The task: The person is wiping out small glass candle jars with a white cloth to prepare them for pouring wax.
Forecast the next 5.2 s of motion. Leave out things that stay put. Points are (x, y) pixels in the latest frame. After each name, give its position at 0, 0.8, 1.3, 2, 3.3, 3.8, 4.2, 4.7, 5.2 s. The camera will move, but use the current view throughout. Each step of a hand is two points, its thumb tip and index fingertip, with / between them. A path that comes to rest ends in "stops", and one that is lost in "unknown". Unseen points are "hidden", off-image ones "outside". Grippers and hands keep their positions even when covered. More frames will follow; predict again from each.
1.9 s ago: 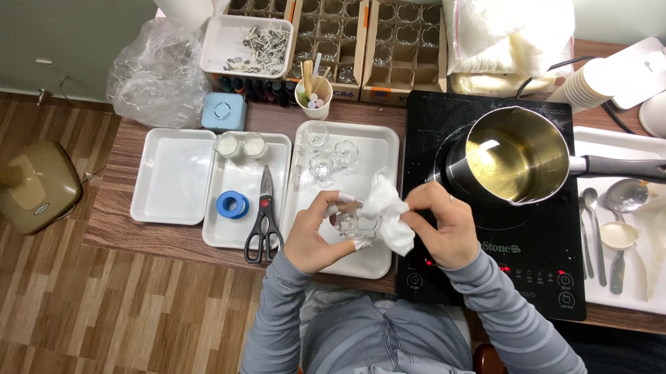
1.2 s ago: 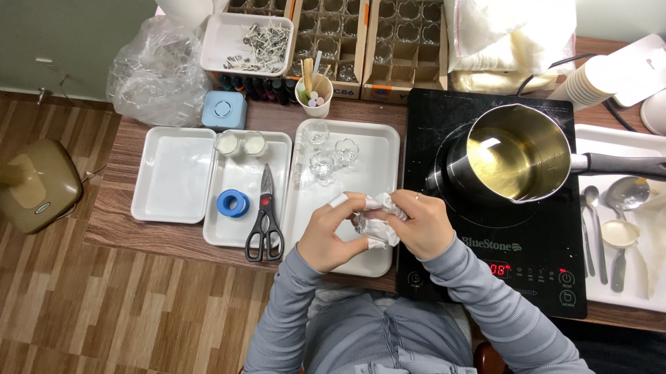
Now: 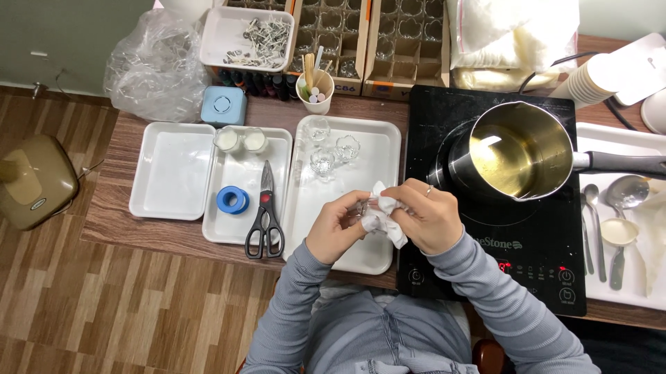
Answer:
white wiping cloth: (383, 218) (384, 222) (400, 222) (379, 218) (386, 249) (390, 254) (395, 243) (386, 225) (392, 234)
small scalloped glass jar: (365, 210) (365, 193) (378, 197) (365, 204) (377, 214) (379, 216) (366, 206) (359, 197) (364, 199)
left hand: (375, 221)/(380, 201) (373, 209)/(360, 178) (377, 214)/(366, 179) (363, 215)/(366, 196) (374, 230)/(379, 198) (375, 233)/(378, 196) (375, 228)/(369, 188) (366, 215)/(357, 179) (373, 225)/(356, 182)
right hand: (391, 204)/(385, 194) (393, 219)/(367, 196) (398, 208)/(385, 194) (383, 241)/(373, 211) (398, 211)/(385, 200) (396, 214)/(385, 203) (394, 207)/(394, 188) (392, 231)/(368, 199) (403, 189)/(402, 167)

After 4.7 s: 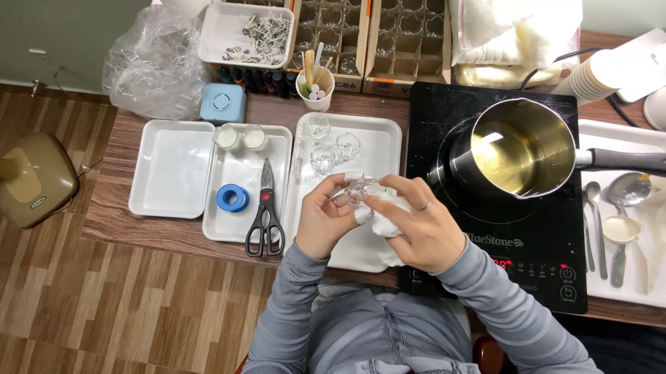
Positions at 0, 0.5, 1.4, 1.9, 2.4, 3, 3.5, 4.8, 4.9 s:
white wiping cloth: (386, 222) (392, 231) (400, 264) (401, 252) (398, 240) (397, 240) (396, 239) (386, 212) (389, 209)
small scalloped glass jar: (359, 194) (364, 197) (376, 220) (356, 179) (374, 147) (379, 141) stops
left hand: (366, 212)/(357, 177) (372, 222)/(356, 180) (380, 240)/(378, 204) (368, 195)/(349, 164) (376, 162)/(371, 133) (375, 158)/(373, 128) (384, 131)/(380, 111) (399, 53)/(391, 51) (395, 47)/(390, 43)
right hand: (392, 228)/(368, 196) (403, 186)/(402, 164) (386, 213)/(387, 212) (396, 192)/(402, 175) (393, 204)/(396, 181) (392, 209)/(390, 187) (393, 209)/(383, 197) (394, 220)/(384, 208) (397, 217)/(386, 203)

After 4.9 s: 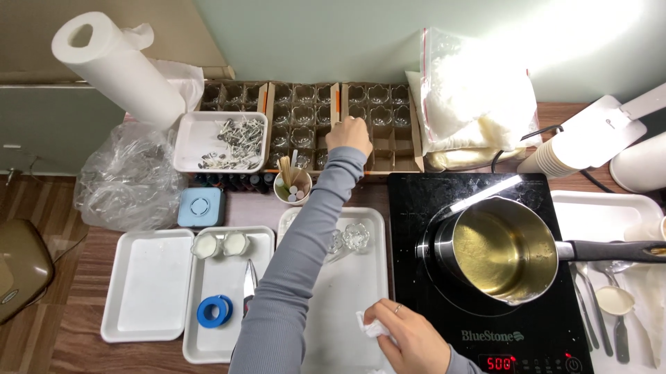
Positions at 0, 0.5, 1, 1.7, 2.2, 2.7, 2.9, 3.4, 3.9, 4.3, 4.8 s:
white wiping cloth: (373, 327) outside (385, 330) (352, 322) (366, 317) (360, 326) (372, 329) (368, 314) (350, 338) (349, 347) (379, 310)
small scalloped glass jar: hidden (363, 113) (335, 242) (335, 322) (344, 328) (338, 336) (348, 332) (336, 334) (331, 341) (330, 350) (338, 335)
left hand: (363, 137)/(358, 134) (351, 113)/(354, 108) (352, 259)/(336, 212) (348, 350)/(349, 305) (349, 350)/(349, 309) (348, 360)/(348, 314) (350, 350)/(352, 310) (346, 357)/(332, 300) (354, 364)/(348, 299) (356, 373)/(353, 305) (341, 356)/(325, 294)
right hand: (382, 335)/(369, 321) (380, 347)/(365, 329) (389, 331)/(394, 288) (369, 369)/(352, 344) (376, 328)/(357, 318) (366, 355)/(362, 351) (376, 316)/(361, 320) (392, 348)/(370, 342) (368, 346)/(356, 337) (368, 352)/(353, 341) (388, 328)/(376, 311)

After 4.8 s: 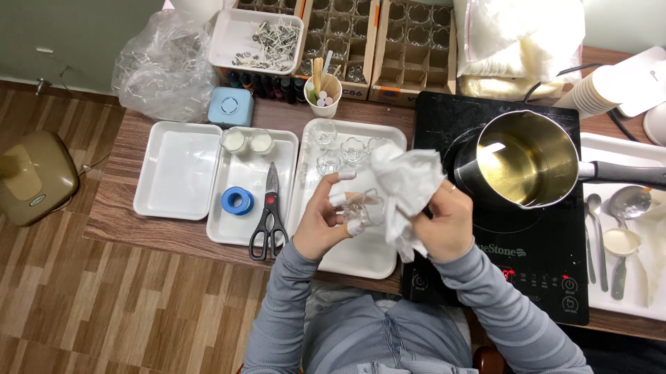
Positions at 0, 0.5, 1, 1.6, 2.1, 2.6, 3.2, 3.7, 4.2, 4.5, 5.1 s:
white wiping cloth: (404, 189) (380, 222) (391, 207) (428, 182) (379, 219) (379, 222) (409, 206) (437, 186) (420, 196) (400, 199) (414, 174)
small scalloped glass jar: (361, 211) (355, 215) (362, 205) (362, 208) (356, 220) (360, 213) (370, 200) (368, 202) (372, 218) (374, 222) (378, 197)
left hand: (363, 226)/(352, 178) (364, 224)/(366, 186) (373, 225)/(368, 186) (362, 229)/(362, 193) (356, 197)/(375, 207) (359, 196)/(374, 201) (379, 217)/(373, 180) (374, 224)/(368, 187) (374, 234)/(373, 200) (378, 234)/(379, 199) (383, 216)/(366, 185)
right hand: (409, 207)/(401, 187) (394, 235)/(377, 227) (385, 233)/(377, 217) (409, 207)/(408, 194) (390, 240)/(391, 234) (391, 236)/(384, 229) (397, 215)/(389, 204) (423, 192)/(419, 178) (401, 214)/(401, 196) (403, 235)/(386, 207) (403, 186)/(404, 173)

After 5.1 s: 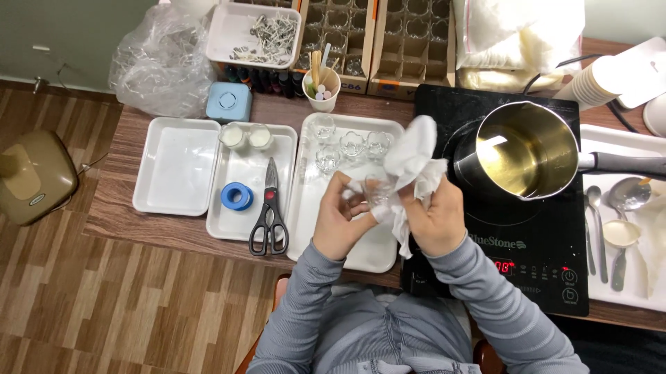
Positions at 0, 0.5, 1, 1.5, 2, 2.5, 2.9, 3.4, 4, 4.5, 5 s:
white wiping cloth: (414, 171) (408, 176) (404, 180) (412, 190) (411, 187) (420, 180) (419, 185) (424, 190) (401, 206) (415, 207) (408, 220)
small scalloped glass jar: (379, 195) (400, 209) (400, 214) (397, 220) (402, 223) (388, 205) (398, 205) (405, 217) (383, 217) (369, 200) (380, 225)
left hand: (383, 214)/(366, 183) (400, 230)/(394, 215) (400, 233)/(404, 223) (398, 235)/(403, 221) (393, 240)/(398, 229) (387, 217)/(392, 208) (389, 225)/(387, 211) (392, 236)/(397, 224) (393, 224)/(395, 214) (381, 220)/(359, 181) (400, 249)/(381, 188)
right hand: (403, 184)/(404, 171) (415, 166)/(392, 167) (413, 177)/(388, 172) (406, 193)/(396, 181) (413, 188)/(396, 176) (416, 195)/(405, 179) (422, 187)/(398, 172) (406, 212)/(414, 184) (399, 206)/(392, 183) (408, 217)/(409, 204) (404, 222)/(394, 209)

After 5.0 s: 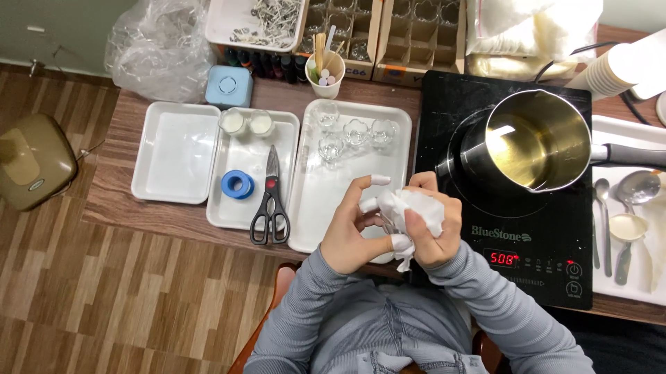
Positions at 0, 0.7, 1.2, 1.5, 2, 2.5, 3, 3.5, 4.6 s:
white wiping cloth: (412, 213) (432, 175) (407, 209) (402, 208) (404, 210) (402, 211) (403, 212) (403, 214) (405, 220)
small scalloped glass jar: (384, 133) (384, 133) (384, 133) (384, 133) (384, 133) (384, 133) (384, 133) (389, 127) (356, 139)
small scalloped glass jar: (383, 217) (333, 192) (324, 177) hidden hidden hidden hidden hidden hidden
left hand: (403, 242)/(384, 180) (344, 209)/(322, 171) (333, 190)/(310, 156) (343, 161)/(323, 129) (342, 142)/(335, 112) (328, 128)/(327, 125) (356, 137)/(357, 120) (376, 145)/(381, 136) (391, 82)/(386, 72)
right hand: (408, 214)/(397, 201) (430, 168)/(428, 163) (409, 185)/(402, 182) (405, 184)/(398, 182) (408, 185)/(400, 184) (408, 189)/(399, 186) (408, 194)/(399, 188) (407, 197)/(398, 191) (400, 210)/(391, 200)

